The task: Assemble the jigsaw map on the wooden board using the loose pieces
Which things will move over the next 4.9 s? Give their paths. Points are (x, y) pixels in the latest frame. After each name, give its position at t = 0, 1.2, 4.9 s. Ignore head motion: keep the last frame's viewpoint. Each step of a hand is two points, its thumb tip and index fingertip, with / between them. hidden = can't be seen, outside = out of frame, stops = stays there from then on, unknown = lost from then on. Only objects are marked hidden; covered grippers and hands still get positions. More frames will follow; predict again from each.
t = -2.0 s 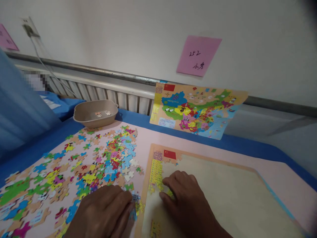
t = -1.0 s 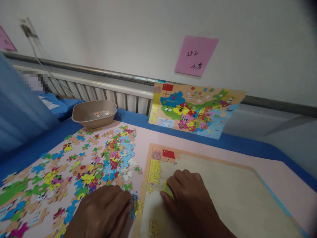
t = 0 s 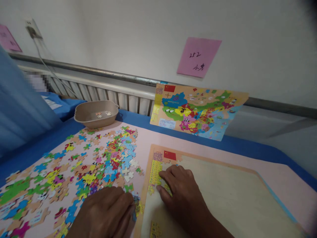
yellow jigsaw piece: (164, 183) hidden (167, 190)
left hand: (127, 203)/(133, 205) (127, 203)/(129, 208) (136, 220)/(141, 219)
right hand: (160, 183)/(158, 177) (167, 187)/(159, 185) unknown

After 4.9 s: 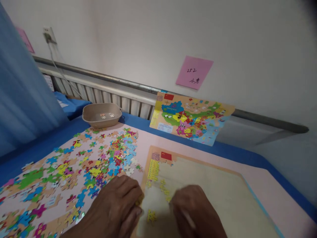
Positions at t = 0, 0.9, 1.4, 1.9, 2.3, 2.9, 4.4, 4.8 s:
left hand: (137, 204)/(141, 204) (148, 224)/(154, 194) (140, 205)/(148, 190) (138, 199)/(144, 190) (138, 199)/(144, 191) (121, 176)/(124, 170) outside/(0, 235) (50, 230)/(51, 237)

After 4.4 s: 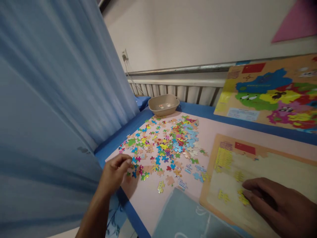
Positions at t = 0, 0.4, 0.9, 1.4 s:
left hand: (131, 159)/(132, 161) (148, 170)/(149, 174) (150, 169)/(151, 172) (196, 170)/(200, 173)
right hand: (243, 189)/(243, 188) (244, 189)/(243, 190) (245, 189)/(243, 190) (256, 188)/(252, 189)

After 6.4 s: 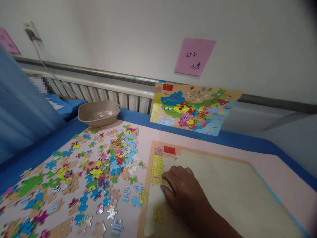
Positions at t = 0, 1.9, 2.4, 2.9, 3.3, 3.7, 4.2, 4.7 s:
right hand: (165, 182)/(163, 182) (170, 180)/(166, 190) (169, 178)/(164, 182) (168, 178)/(163, 181) (168, 178)/(161, 179) (167, 178)/(161, 179) stops

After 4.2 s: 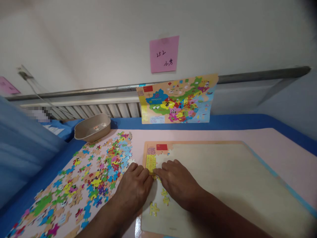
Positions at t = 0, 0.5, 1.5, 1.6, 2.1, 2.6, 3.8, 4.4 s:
left hand: (151, 177)/(150, 184) (149, 177)/(149, 182) (150, 178)/(151, 185) (150, 178)/(150, 185) (149, 178)/(150, 184) (144, 179)/(143, 182) stops

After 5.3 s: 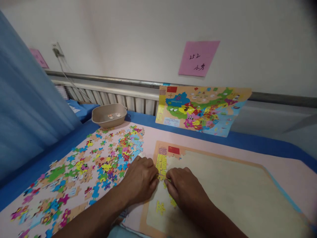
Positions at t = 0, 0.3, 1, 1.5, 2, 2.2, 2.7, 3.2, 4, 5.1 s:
left hand: (155, 178)/(153, 180) (155, 177)/(153, 180) (156, 176)/(154, 180) (159, 176)/(156, 181) (159, 175)/(158, 183) (157, 175)/(159, 181) (152, 180)/(159, 182) (153, 176)/(158, 179) (151, 184)/(158, 186) (149, 186)/(154, 185)
right hand: (169, 179)/(169, 184) (169, 179)/(169, 184) (169, 178)/(169, 183) (168, 179)/(168, 183) (171, 177)/(164, 179) (171, 177)/(163, 178) (172, 174)/(166, 174) (172, 174)/(165, 173) (173, 175)/(166, 174) (171, 177)/(166, 179)

